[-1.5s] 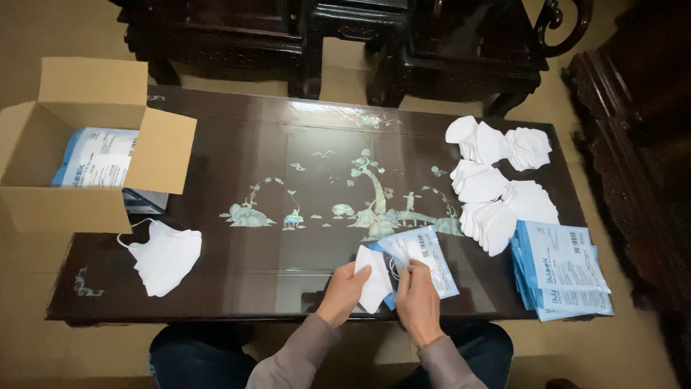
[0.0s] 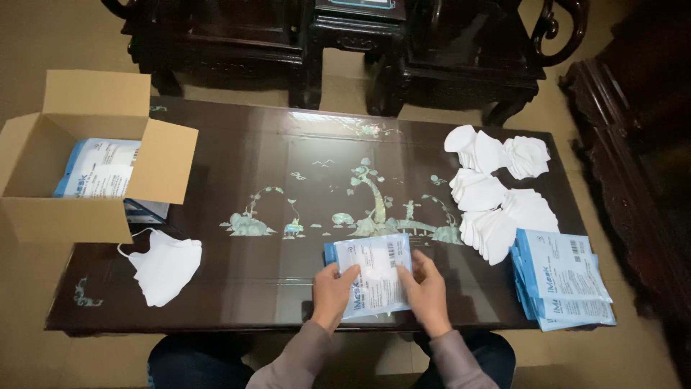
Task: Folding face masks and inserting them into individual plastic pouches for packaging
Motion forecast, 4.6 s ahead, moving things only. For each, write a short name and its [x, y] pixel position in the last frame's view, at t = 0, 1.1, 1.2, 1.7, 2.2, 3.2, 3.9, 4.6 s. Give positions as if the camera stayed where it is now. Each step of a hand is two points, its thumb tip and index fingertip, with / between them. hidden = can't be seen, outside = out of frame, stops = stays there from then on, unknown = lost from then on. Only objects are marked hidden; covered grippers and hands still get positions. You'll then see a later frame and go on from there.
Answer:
blue and clear plastic mask pouch: [369, 277] [444, 278] stops
white face mask: [167, 267] [167, 267] [167, 267] [167, 267] [164, 255] [337, 290] [333, 270] [344, 276]
left hand: [356, 268]/[346, 278] [320, 272]/[307, 247] [320, 272]/[308, 248] [261, 256]/[238, 238] [178, 268]/[180, 259] [331, 280]/[329, 272] [333, 266]/[338, 264] [345, 273]/[349, 274]
right hand: [400, 269]/[411, 253] [431, 278]/[450, 259] [433, 280]/[451, 261] [345, 283]/[357, 254] [346, 284]/[356, 256] [343, 277]/[361, 282] [350, 271]/[347, 275] [416, 281]/[421, 286]

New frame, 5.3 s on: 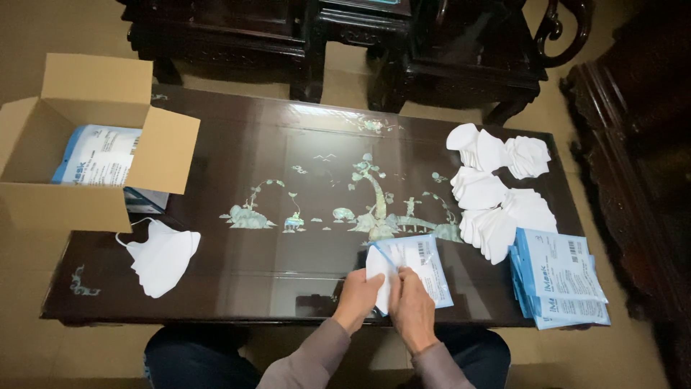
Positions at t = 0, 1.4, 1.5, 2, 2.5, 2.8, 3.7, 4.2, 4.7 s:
blue and clear plastic mask pouch: [412, 273] [373, 275] [370, 275] [369, 271] [384, 274] [434, 276] [451, 280] stops
white face mask: [163, 257] [163, 257] [163, 257] [163, 257] [163, 257] [163, 257] [163, 257] [165, 246] [212, 218]
left hand: [381, 278]/[384, 285] [356, 265]/[359, 270] [356, 264]/[362, 266] [360, 271]/[333, 249] [324, 262]/[318, 243] [299, 263]/[288, 243] [263, 251]/[248, 234] [185, 258]/[169, 248] [210, 228]/[211, 221]
right hand: [393, 279]/[397, 277] [407, 270]/[405, 260] [404, 268]/[404, 257] [377, 271]/[384, 247] [375, 277]/[380, 253] [427, 277]/[436, 259] [400, 275]/[413, 250] [350, 276]/[360, 248] [353, 268]/[363, 247]

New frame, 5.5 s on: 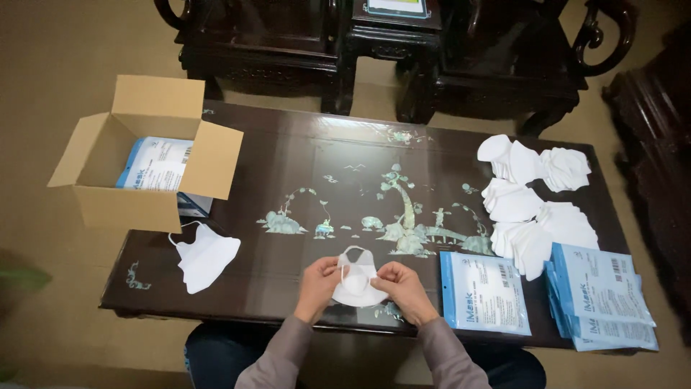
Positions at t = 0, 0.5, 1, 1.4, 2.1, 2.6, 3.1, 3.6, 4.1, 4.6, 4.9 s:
blue and clear plastic mask pouch: [485, 293] [485, 293] [485, 293] [485, 293] [490, 292] [447, 283] [435, 280] [411, 288] [403, 284] [408, 283] [410, 285]
white face mask: [357, 282] [362, 286] [364, 293] [366, 271] [368, 278] [406, 293] [410, 283] hidden hidden hidden hidden
left hand: [348, 270]/[346, 262] [346, 267]/[341, 270] [361, 282]/[359, 276] [362, 266]/[366, 263] [368, 271]/[371, 271] [404, 286]/[404, 297] [402, 269]/[424, 278] [400, 283]/[398, 281] [391, 280]/[383, 288] [391, 284]/[378, 260] [386, 288]/[386, 264]
right hand: [373, 281]/[379, 279] [373, 276]/[383, 276] [370, 283]/[367, 278] [380, 270]/[378, 274] [457, 293]/[462, 298] [434, 289]/[437, 286] [413, 299]/[420, 301] [442, 281]/[443, 267] [440, 265]/[433, 275] [398, 283]/[407, 260] [399, 281]/[408, 259]

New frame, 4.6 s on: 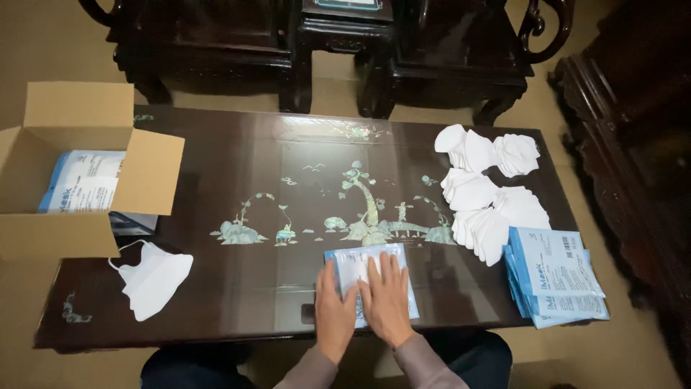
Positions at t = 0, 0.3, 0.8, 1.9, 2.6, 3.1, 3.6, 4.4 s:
blue and clear plastic mask pouch: [371, 284] [373, 285] [445, 285] [441, 283] [441, 283] [441, 283] [441, 283] [447, 283]
white face mask: [155, 280] [155, 280] [155, 280] [156, 268] [329, 283] [330, 287] [325, 281] [335, 280]
left hand: [355, 286]/[340, 262] [351, 291]/[350, 266] [306, 278]/[294, 255] [155, 284]/[157, 270] [316, 273]/[307, 264] [318, 275]/[321, 262] [324, 276]/[320, 271] [336, 269]/[336, 269]
right hand: [363, 284]/[371, 259] [363, 282]/[372, 258] [435, 278]/[448, 259] [346, 284]/[355, 256] [340, 268]/[356, 272] [339, 274]/[339, 263] [334, 277]/[332, 272] [413, 291]/[431, 282]

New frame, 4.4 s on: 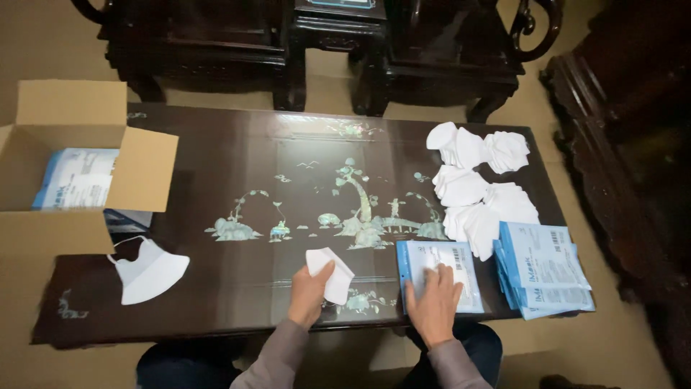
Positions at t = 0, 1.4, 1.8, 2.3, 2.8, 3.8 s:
blue and clear plastic mask pouch: [439, 277] [362, 254] [351, 271] [357, 269] [417, 273] [429, 276]
left hand: [332, 264]/[332, 264] [359, 253]/[360, 263] [344, 268]/[344, 264] [334, 268]/[322, 240] [292, 273]/[279, 248] [174, 276]/[134, 263]
right hand: [407, 284]/[424, 276] [359, 271]/[356, 257] [378, 267]/[376, 257] [343, 267]/[353, 245] [407, 268]/[419, 250] [328, 279]/[336, 252]

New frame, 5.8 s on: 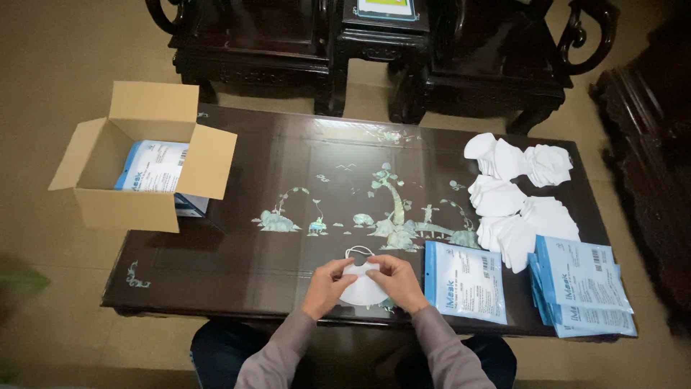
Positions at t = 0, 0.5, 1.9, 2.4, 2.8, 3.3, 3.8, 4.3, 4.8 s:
blue and clear plastic mask pouch: [465, 282] [465, 282] hidden hidden hidden [409, 261] [406, 261] [404, 265] [400, 261]
white face mask: [362, 285] [358, 269] hidden hidden hidden [367, 278] [383, 286] [376, 289] [383, 286]
left hand: [357, 278]/[353, 260] [355, 261]/[358, 259] unknown

